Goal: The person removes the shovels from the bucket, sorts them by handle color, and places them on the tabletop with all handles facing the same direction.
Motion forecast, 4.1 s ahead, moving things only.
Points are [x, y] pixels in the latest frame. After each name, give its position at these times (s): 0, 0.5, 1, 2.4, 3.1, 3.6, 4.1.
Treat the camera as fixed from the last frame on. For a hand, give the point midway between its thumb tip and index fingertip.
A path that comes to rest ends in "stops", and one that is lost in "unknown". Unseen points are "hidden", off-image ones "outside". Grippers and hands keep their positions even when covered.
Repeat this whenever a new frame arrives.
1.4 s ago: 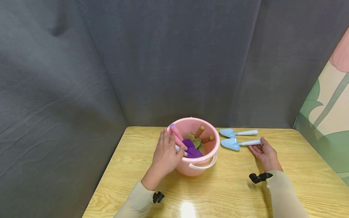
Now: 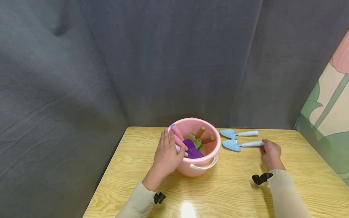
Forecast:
right hand: [267, 139] [271, 132] [259, 122] [222, 117] [207, 122] [198, 126] [193, 129]

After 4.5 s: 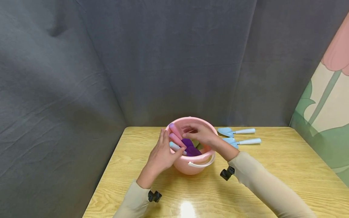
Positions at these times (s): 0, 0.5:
right hand: [186, 133] [181, 137]

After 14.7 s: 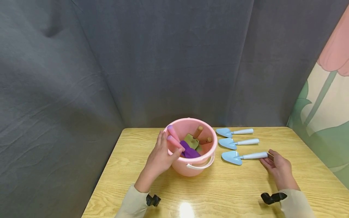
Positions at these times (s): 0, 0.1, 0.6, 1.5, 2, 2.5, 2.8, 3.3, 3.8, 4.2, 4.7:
right hand: [273, 149] [275, 148] [279, 149] [271, 138] [267, 135] [261, 131] [258, 129] [252, 124] [247, 122] [242, 119] [237, 117]

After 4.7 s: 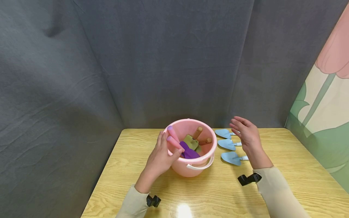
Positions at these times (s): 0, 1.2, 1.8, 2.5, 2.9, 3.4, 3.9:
right hand: [237, 118] [222, 117] [212, 120] [205, 126] [203, 127] stops

